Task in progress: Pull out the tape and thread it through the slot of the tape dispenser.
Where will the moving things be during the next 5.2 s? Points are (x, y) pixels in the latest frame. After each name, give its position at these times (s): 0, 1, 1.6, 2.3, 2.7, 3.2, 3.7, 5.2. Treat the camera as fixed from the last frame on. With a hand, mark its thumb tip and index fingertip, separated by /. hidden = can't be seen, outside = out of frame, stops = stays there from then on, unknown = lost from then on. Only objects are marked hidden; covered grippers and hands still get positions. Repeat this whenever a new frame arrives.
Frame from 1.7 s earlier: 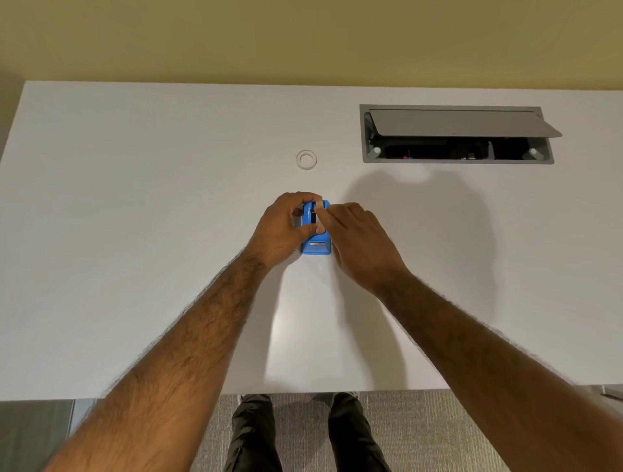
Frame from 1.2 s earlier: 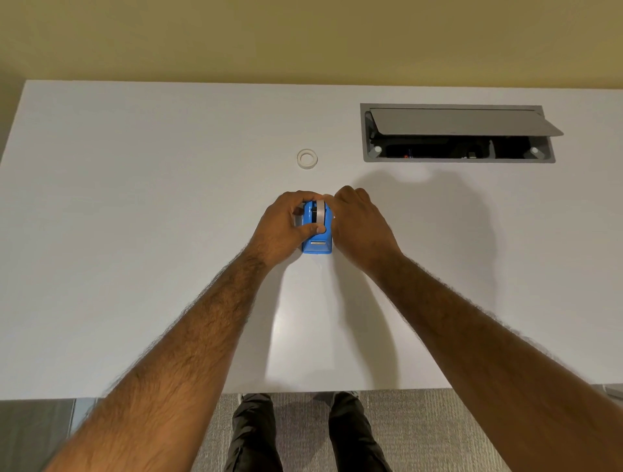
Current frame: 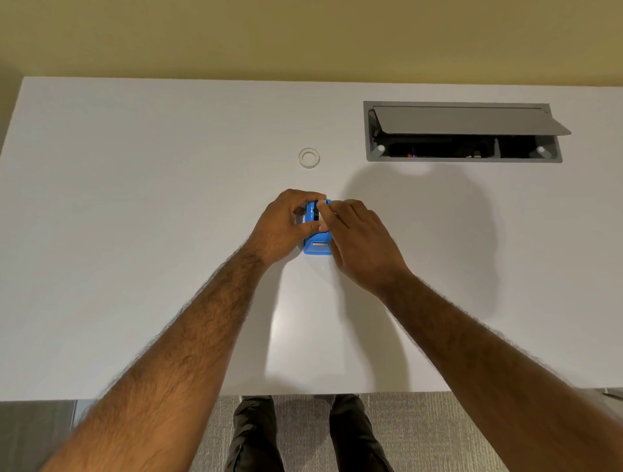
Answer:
right hand: (333, 237)/(328, 210) (324, 199)/(329, 205) (322, 200)/(330, 207) (326, 201)/(329, 209) (329, 205)/(330, 206) (329, 198)/(329, 203) (329, 200)/(328, 204) (340, 219)/(334, 220)

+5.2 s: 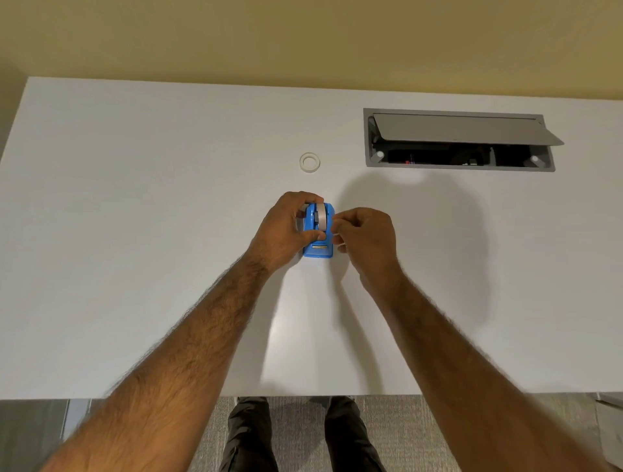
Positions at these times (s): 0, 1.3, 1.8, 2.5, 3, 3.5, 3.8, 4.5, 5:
left hand: (323, 238)/(318, 204) (317, 209)/(319, 205) (316, 208)/(319, 205) (323, 231)/(320, 205) stops
right hand: (340, 222)/(333, 224) (319, 225)/(319, 228) (325, 226)/(322, 231) (330, 212)/(330, 217) (321, 222)/(328, 217) (333, 212)/(331, 213) (322, 220)/(331, 210) (326, 214)/(331, 211) (322, 210)/(330, 212)

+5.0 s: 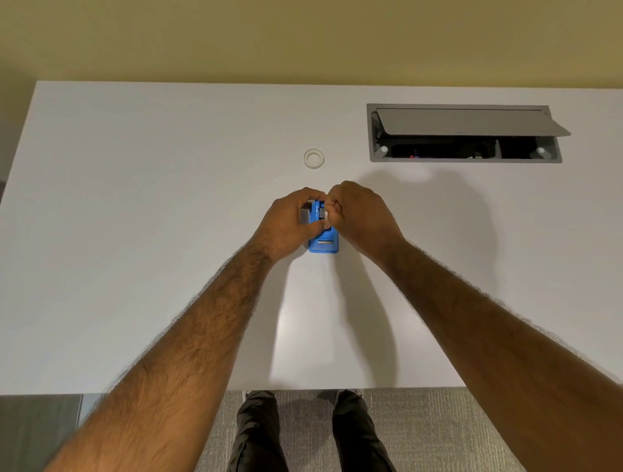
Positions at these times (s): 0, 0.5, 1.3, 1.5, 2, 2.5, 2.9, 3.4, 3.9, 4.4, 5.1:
left hand: (329, 225)/(325, 201) (322, 231)/(319, 206) (322, 226)/(326, 200) (321, 226)/(326, 200) (323, 226)/(326, 200) (321, 250)/(317, 199) (325, 248)/(316, 201) stops
right hand: (327, 206)/(335, 207) (341, 232)/(331, 232) (323, 217)/(321, 226) (323, 213)/(321, 224) (320, 217)/(320, 222) (325, 230)/(320, 228) (324, 228)/(322, 227) (329, 237)/(324, 237) (328, 249)/(319, 246) (325, 251)/(317, 251) (326, 254)/(322, 257)

